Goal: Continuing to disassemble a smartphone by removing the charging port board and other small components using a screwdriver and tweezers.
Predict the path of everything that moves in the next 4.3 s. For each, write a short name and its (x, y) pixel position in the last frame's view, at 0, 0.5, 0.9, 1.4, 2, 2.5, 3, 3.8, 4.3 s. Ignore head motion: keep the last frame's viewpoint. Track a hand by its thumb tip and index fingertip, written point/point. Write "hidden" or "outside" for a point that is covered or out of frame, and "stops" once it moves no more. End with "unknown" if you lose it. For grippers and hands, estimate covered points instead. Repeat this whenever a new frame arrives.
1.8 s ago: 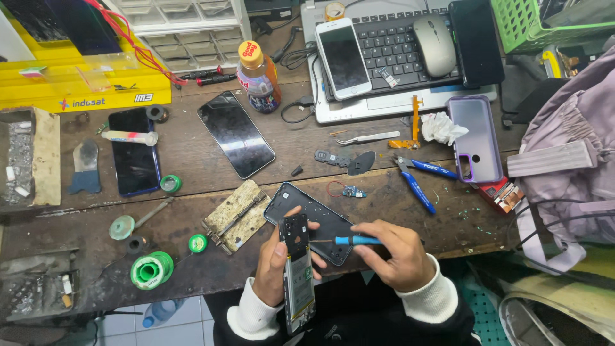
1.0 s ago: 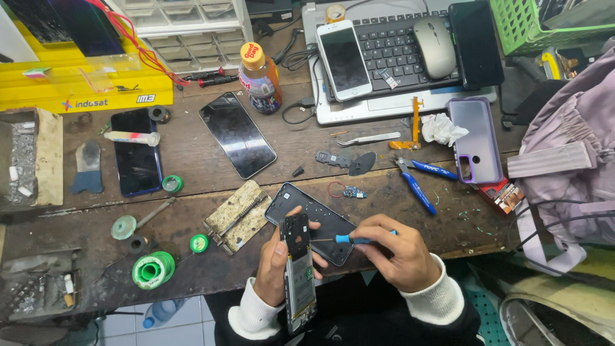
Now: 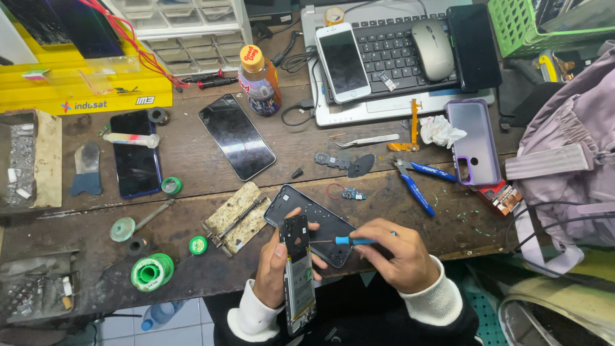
blue precision screwdriver: (353, 241) (352, 241) (362, 232) (354, 241) (360, 232) (362, 228) (346, 246) stops
right hand: (357, 246)/(354, 236) (357, 245)/(353, 239) (364, 238)/(363, 227) (356, 247)/(356, 237) (362, 237)/(362, 229) (364, 233)/(366, 224) (349, 253)/(350, 241) (354, 253)/(349, 240) (350, 257)/(351, 235)

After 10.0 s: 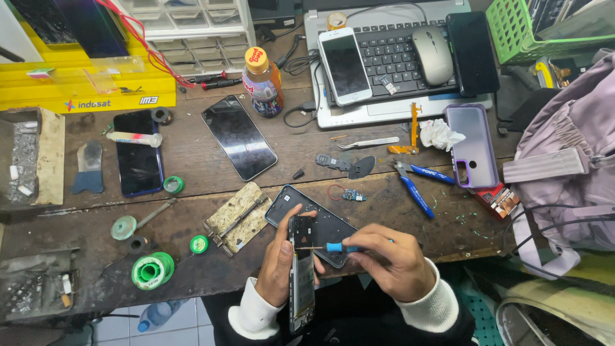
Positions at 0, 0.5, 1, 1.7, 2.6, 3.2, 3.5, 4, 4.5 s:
opened smartphone with exposed battery: (303, 274) (302, 274) (294, 276) (310, 248) (305, 259) (308, 257) stops
blue precision screwdriver: (344, 248) (344, 248) (362, 224) (372, 208) (374, 207) (362, 223) (360, 220) (361, 215) (360, 211)
left hand: (286, 241)/(302, 207) (286, 241)/(303, 207) (283, 239)/(295, 201) (286, 221)/(306, 190) (285, 233)/(313, 204) (293, 232)/(314, 205) (294, 232)/(317, 204) (300, 232)/(320, 201) (300, 233)/(319, 199)
right hand: (353, 253)/(348, 243) (353, 252)/(344, 246) (364, 230)/(364, 218) (369, 211)/(372, 203) (373, 210)/(375, 199) (370, 233)/(367, 223) (369, 230)/(361, 221) (362, 229)/(366, 200) (376, 220)/(367, 212)

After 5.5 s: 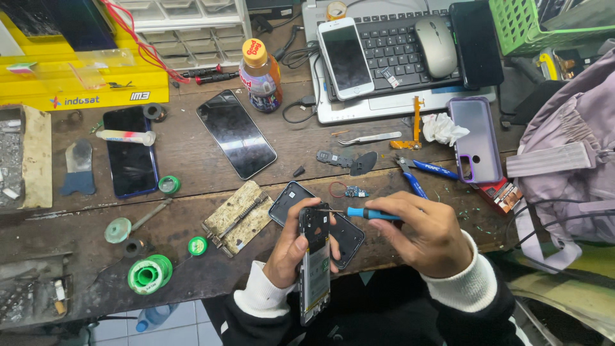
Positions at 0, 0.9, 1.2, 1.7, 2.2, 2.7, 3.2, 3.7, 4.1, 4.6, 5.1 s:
opened smartphone with exposed battery: (315, 263) (314, 262) (312, 265) (309, 280) (309, 276) (310, 277) (311, 278) (304, 281) (303, 272) (304, 236) (304, 235)
blue precision screwdriver: (365, 213) (364, 214) (371, 213) (361, 226) (361, 222) (363, 223) (363, 223) (356, 221) (386, 218) (387, 204) (387, 204)
curved metal tweezers: (371, 137) (371, 137) (371, 137) (371, 137) (371, 137) (371, 137) (371, 137) (371, 137) (371, 137) (371, 137) (367, 174)
left hand: (306, 239)/(318, 202) (306, 239)/(318, 201) (299, 239)/(312, 199) (305, 245)/(312, 211) (302, 241)/(313, 210) (305, 242)/(315, 210) (308, 245)/(317, 211) (301, 243)/(325, 212) (286, 237)/(311, 207) (274, 205)/(299, 168) (280, 209)/(301, 173)
right hand: (370, 224)/(370, 206) (370, 224)/(367, 208) (376, 221)/(379, 206) (363, 235)/(366, 222) (363, 229)/(364, 218) (363, 231)/(364, 222) (365, 232)/(366, 217) (357, 227)/(356, 218) (387, 227)/(394, 217) (375, 158)/(377, 142) (375, 186)/(369, 177)

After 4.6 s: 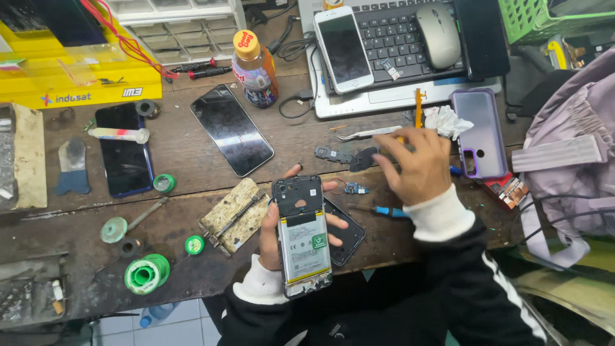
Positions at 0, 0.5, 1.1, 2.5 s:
opened smartphone with exposed battery: (304, 236) (304, 235) (306, 238) (303, 253)
curved metal tweezers: (371, 133) (368, 173) (345, 210) (374, 256)
left hand: (272, 205)/(298, 166) (278, 208)/(299, 171) (279, 215)/(302, 179) (281, 223)/(310, 197)
right hand: (377, 155)/(378, 138) (377, 184)/(370, 175) (341, 213)/(340, 209) (344, 238)/(356, 213)

